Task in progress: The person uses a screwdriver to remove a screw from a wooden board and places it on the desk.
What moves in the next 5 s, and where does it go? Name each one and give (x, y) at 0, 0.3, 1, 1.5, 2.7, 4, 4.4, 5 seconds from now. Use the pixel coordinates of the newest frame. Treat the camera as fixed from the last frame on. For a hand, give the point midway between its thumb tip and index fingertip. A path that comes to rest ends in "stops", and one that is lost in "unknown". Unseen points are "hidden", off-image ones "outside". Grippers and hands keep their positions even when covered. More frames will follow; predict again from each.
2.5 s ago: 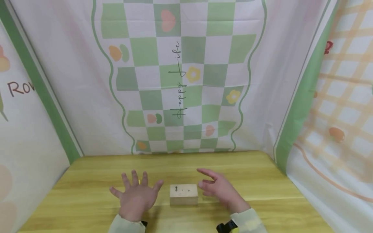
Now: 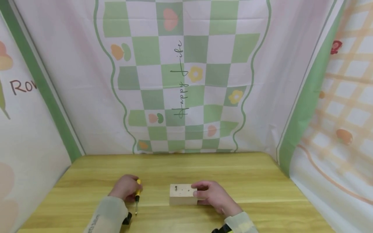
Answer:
yellow-handled screwdriver: (138, 194) (138, 195) (136, 187) (135, 177) (157, 175) (163, 179) (164, 179) (167, 178)
small dark screw: (176, 188) (176, 188) (176, 188) (176, 188) (176, 188) (169, 193) stops
small wooden block: (184, 194) (184, 194) (183, 195) (181, 197) (178, 199) stops
left hand: (146, 184) (147, 185) (143, 175) (140, 165) (164, 166) (175, 171) stops

